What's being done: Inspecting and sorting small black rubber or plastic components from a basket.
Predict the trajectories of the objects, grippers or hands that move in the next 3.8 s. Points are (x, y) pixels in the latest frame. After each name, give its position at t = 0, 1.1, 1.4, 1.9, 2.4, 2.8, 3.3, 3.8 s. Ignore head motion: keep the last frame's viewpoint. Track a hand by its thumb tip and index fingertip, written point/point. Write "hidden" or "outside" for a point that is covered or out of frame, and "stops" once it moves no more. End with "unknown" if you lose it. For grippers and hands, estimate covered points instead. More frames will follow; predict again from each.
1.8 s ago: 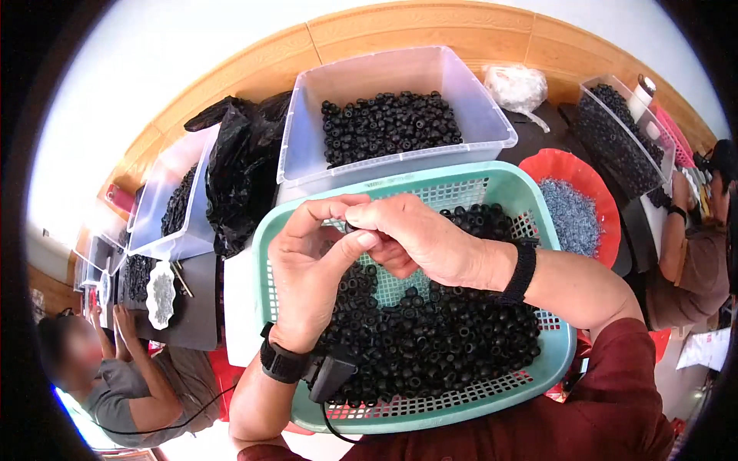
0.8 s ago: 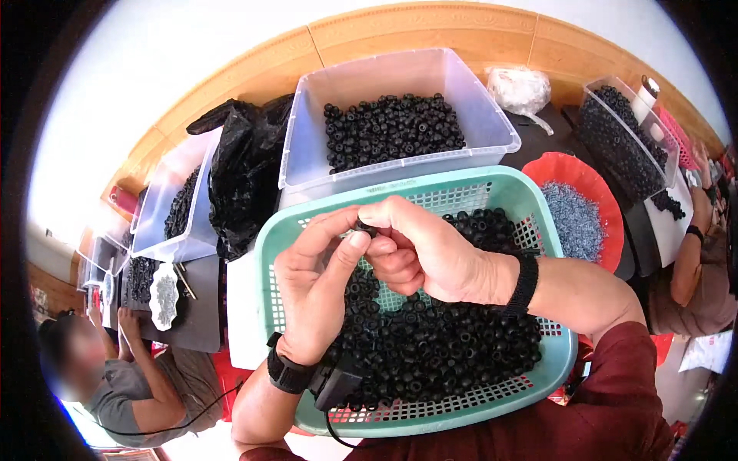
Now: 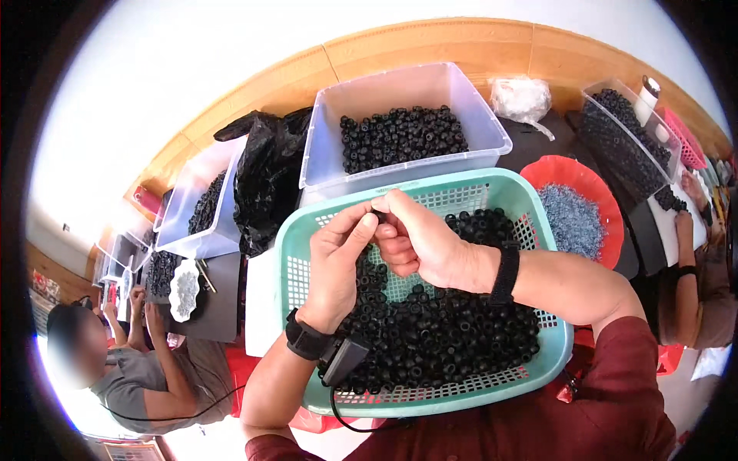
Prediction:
black round plastic wheel: (379, 216) (360, 219) (361, 221) (361, 222) (367, 219) (374, 222) (385, 236) (381, 234)
left hand: (370, 218)/(380, 205) (347, 210)/(372, 205) (342, 206)/(373, 196) (346, 218)/(369, 198) (349, 219)/(378, 210) (361, 220)/(384, 218) (371, 226)/(393, 243) (365, 224)/(394, 241)
right hand: (376, 196)/(400, 230) (375, 221)/(368, 201) (372, 238)/(359, 204) (373, 236)/(357, 204) (376, 231)/(356, 204) (383, 237)/(395, 208) (383, 250)/(409, 227) (381, 248)/(406, 225)

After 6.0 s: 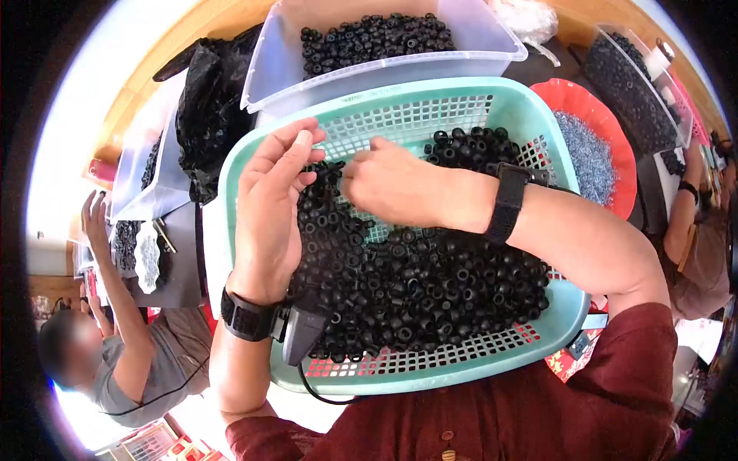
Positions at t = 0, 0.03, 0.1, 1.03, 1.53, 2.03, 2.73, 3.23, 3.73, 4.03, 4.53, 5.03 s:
black round plastic wheel: hidden hidden (332, 171) (324, 139) (309, 137) (326, 138) (296, 126) (303, 130) (314, 130) (328, 135) (327, 138) hidden
small black plastic insert: hidden hidden hidden hidden (373, 192) (373, 192) (373, 192) (370, 198) (339, 91) (330, 111) (334, 113) hidden
left hand: (301, 136)/(315, 124) (302, 136)/(315, 124) (302, 136)/(316, 124) (320, 145)/(332, 120) (299, 144)/(308, 122) (311, 145)/(323, 125) (284, 137)/(299, 106) (284, 141)/(301, 111) (299, 140)/(310, 115) (317, 146)/(325, 123) (325, 149)/(323, 124) (296, 156)/(299, 137)
right hand: (366, 201)/(370, 195) (363, 194)/(367, 188) (353, 180)/(358, 171) (381, 209)/(392, 206) (363, 154)/(371, 148) (343, 132)/(338, 106) (357, 148)/(359, 148) (382, 190)/(388, 192) (354, 101)/(345, 93) (343, 110)/(334, 77) (346, 126)/(326, 45) (320, 137)/(300, 81)

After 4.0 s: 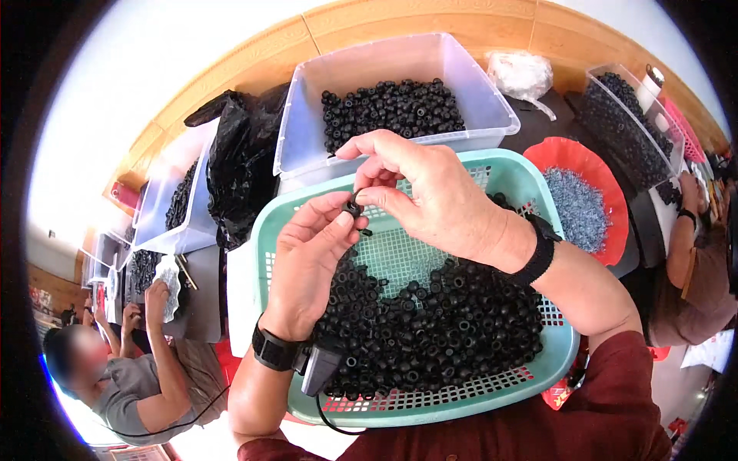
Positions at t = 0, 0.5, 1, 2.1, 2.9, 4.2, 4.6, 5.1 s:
black round plastic wheel: (352, 209) (351, 212) hidden (353, 215) (355, 215) (353, 227) (356, 226) (355, 220)
left hand: (341, 216)/(347, 195) (348, 219)/(347, 197) (323, 222)/(325, 206) (337, 215)/(351, 208) (349, 221)/(360, 208) (333, 219)/(361, 223) (346, 229)/(367, 222) (341, 217)/(356, 209)
right hand: (365, 191)/(357, 161) (367, 203)/(351, 134) (345, 211)/(330, 165) (361, 244)/(356, 194) (367, 230)/(359, 197) (360, 245)/(347, 206) (363, 243)/(352, 203) (363, 238)/(342, 199)

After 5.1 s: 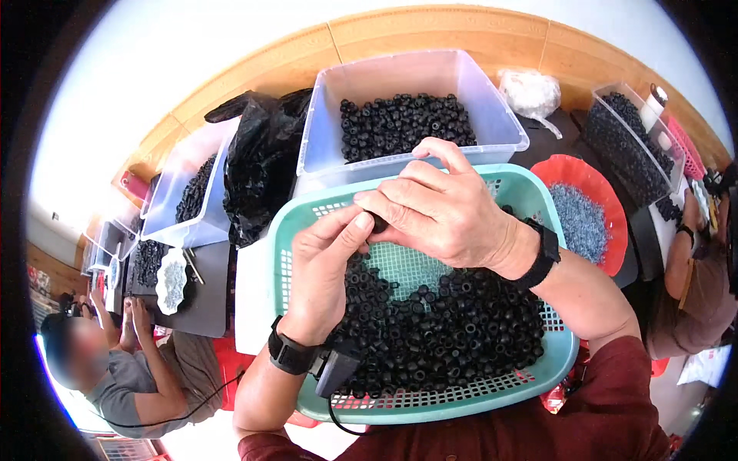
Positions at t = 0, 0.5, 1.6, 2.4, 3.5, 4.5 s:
left hand: (363, 217)/(377, 211) (357, 223)/(363, 203) (375, 225)/(377, 203) (379, 216)/(390, 195) (382, 225)/(387, 206) (362, 218)/(375, 204)
right hand: (383, 238)/(368, 200) (378, 182)/(393, 244) (380, 196)/(418, 229) (389, 191)/(417, 231) (381, 204)/(418, 231) (392, 229)/(374, 197)

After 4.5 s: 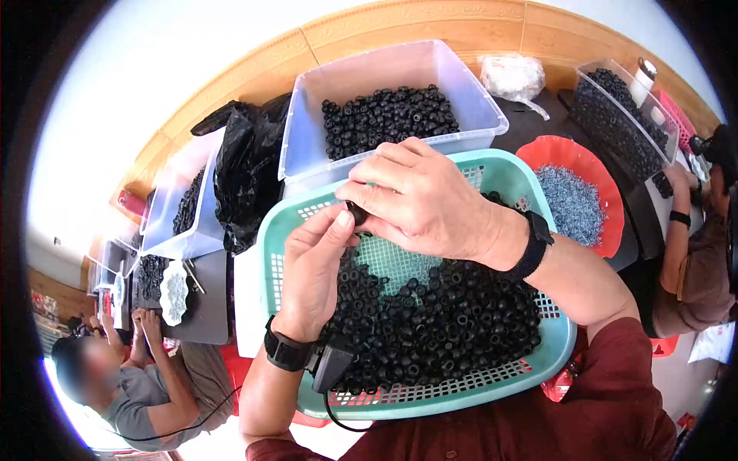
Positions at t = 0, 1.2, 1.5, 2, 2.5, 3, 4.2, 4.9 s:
left hand: (340, 216)/(354, 201) (344, 223)/(355, 214) (342, 217)/(354, 209) (341, 215)/(354, 201) (344, 220)/(356, 205) (334, 217)/(346, 200) outside/(169, 460) unknown
right hand: (371, 225)/(348, 195) (364, 236)/(348, 206) (357, 231)/(343, 202) (361, 226)/(342, 197) (365, 229)/(342, 202) (361, 227)/(342, 194) (424, 209)/(425, 211) (413, 229)/(418, 226)

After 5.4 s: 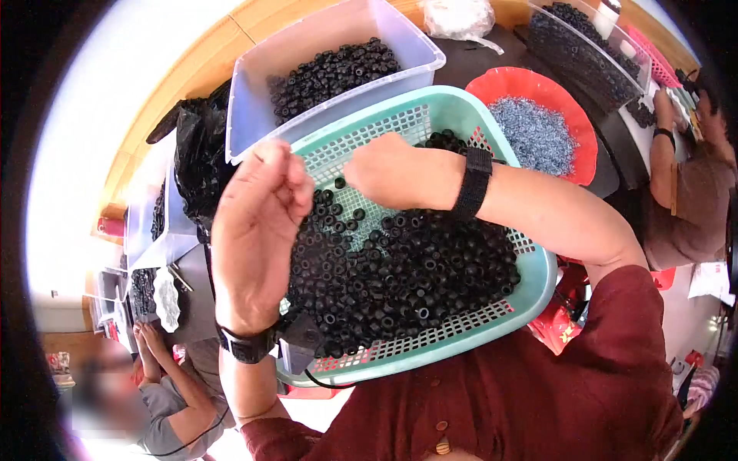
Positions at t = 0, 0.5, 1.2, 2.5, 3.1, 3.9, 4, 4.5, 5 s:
black round plastic wheel: hidden hidden (335, 186) (316, 154) (314, 154) (250, 145) (246, 142) (273, 152) (288, 158)
left hand: (263, 157)/(288, 151) (197, 449)/(479, 444) (336, 187)/(340, 178) (302, 164)/(312, 145) (299, 161)/(313, 137) (226, 164)/(245, 125) (219, 162)/(238, 123) (249, 154)/(270, 137) (268, 152)/(283, 144)
right hand: (367, 182)/(371, 182) (388, 198)/(393, 197) (360, 154)/(356, 157) (336, 144)/(302, 99) (326, 147)/(309, 108) (324, 187)/(333, 190) (327, 192)/(337, 195) (286, 116)/(290, 117) (287, 140)/(277, 134)

